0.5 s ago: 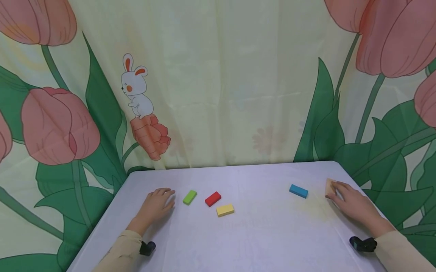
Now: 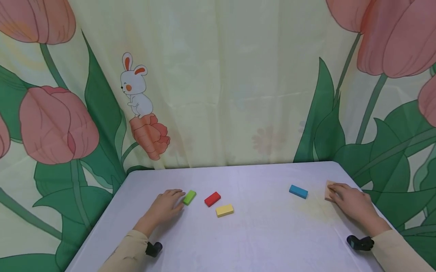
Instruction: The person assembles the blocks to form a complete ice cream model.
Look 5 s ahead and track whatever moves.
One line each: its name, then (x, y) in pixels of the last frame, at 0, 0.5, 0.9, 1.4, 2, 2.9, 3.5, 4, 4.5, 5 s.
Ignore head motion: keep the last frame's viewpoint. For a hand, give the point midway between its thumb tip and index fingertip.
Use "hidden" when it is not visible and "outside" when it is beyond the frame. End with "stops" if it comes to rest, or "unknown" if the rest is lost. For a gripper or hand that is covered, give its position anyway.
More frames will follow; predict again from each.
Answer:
green block: (189, 197) (190, 197) (189, 198) (188, 203) (189, 214) (206, 227) (227, 227) (233, 225) (236, 222) (241, 219)
long plain wooden block: (330, 190) (329, 196) (325, 203) (318, 208) (305, 214) (285, 224) (276, 227) (269, 231) (263, 237) (259, 241)
left hand: (185, 201) (188, 207) (188, 209) (185, 213) (185, 223) (202, 235) (221, 236) (227, 232) (232, 229) (238, 227)
right hand: (334, 191) (334, 196) (329, 202) (319, 208) (306, 214) (286, 225) (278, 230) (270, 235) (264, 241) (260, 244)

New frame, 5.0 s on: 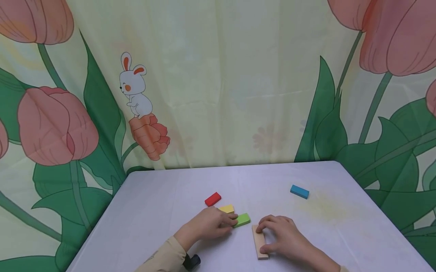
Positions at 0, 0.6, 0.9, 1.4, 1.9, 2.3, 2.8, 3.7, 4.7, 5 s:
green block: (242, 220) (249, 217) (252, 216) (251, 216) (252, 216) (253, 216) (255, 219) stops
left hand: (238, 228) (246, 226) (249, 224) (243, 214) (247, 217) (249, 216) (250, 218) (250, 221) (240, 212) (229, 208)
right hand: (261, 245) (260, 245) (259, 240) (263, 210) (260, 212) (262, 215) (264, 217) (264, 219) stops

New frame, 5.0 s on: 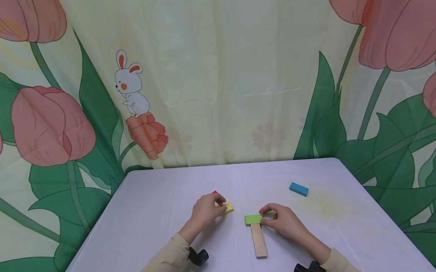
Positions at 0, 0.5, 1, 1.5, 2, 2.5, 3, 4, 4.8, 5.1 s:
yellow block: (227, 208) (225, 209) (225, 208) (232, 205) (239, 204) (247, 204) (253, 204) (252, 205) (252, 207) (252, 209)
left hand: (228, 207) (220, 210) (220, 210) (226, 206) (234, 204) (243, 204) (249, 205) (243, 203) (246, 209) (245, 211)
right hand: (263, 219) (261, 230) (261, 236) (261, 236) (261, 236) (261, 236) (261, 236) (266, 208) (265, 210) (265, 212)

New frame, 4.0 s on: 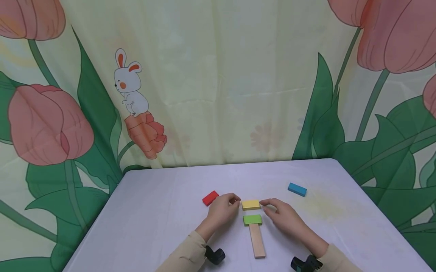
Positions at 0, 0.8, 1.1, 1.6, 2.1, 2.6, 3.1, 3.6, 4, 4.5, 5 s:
left hand: (242, 203) (245, 209) (244, 211) (245, 214) (245, 216) (245, 215) (230, 202) (216, 200) (209, 202) stops
right hand: (264, 208) (264, 209) (264, 211) (264, 213) (263, 215) (261, 217) (254, 226) (255, 229) stops

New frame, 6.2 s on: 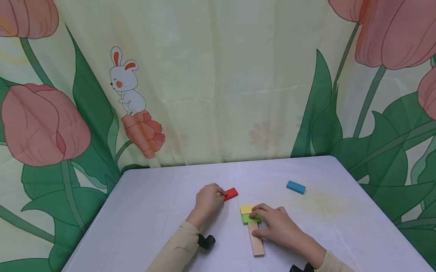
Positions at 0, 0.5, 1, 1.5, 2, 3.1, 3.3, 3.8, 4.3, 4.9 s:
red block: (230, 194) (239, 194) (244, 196) (248, 196) (248, 196) (247, 196) (247, 198) (247, 199) stops
left hand: (227, 197) (235, 198) (241, 199) (244, 199) (239, 197) (242, 202) (242, 203) (242, 206) (242, 207) (243, 209)
right hand: (253, 229) (252, 229) (252, 228) (252, 229) (252, 225) (259, 204) (259, 205) (260, 206) stops

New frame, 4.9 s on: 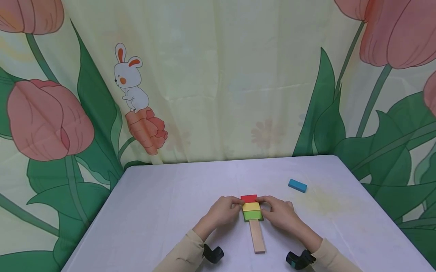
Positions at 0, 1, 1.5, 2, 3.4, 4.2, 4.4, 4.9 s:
blue block: (298, 186) (298, 186) (298, 186) (298, 186) (298, 186) (288, 184) (285, 184) (274, 183)
left hand: (245, 207) (258, 221) (258, 224) (258, 225) stops
right hand: (262, 207) (262, 207) (263, 205) (267, 203) (308, 187) (298, 184) (295, 184) (283, 184)

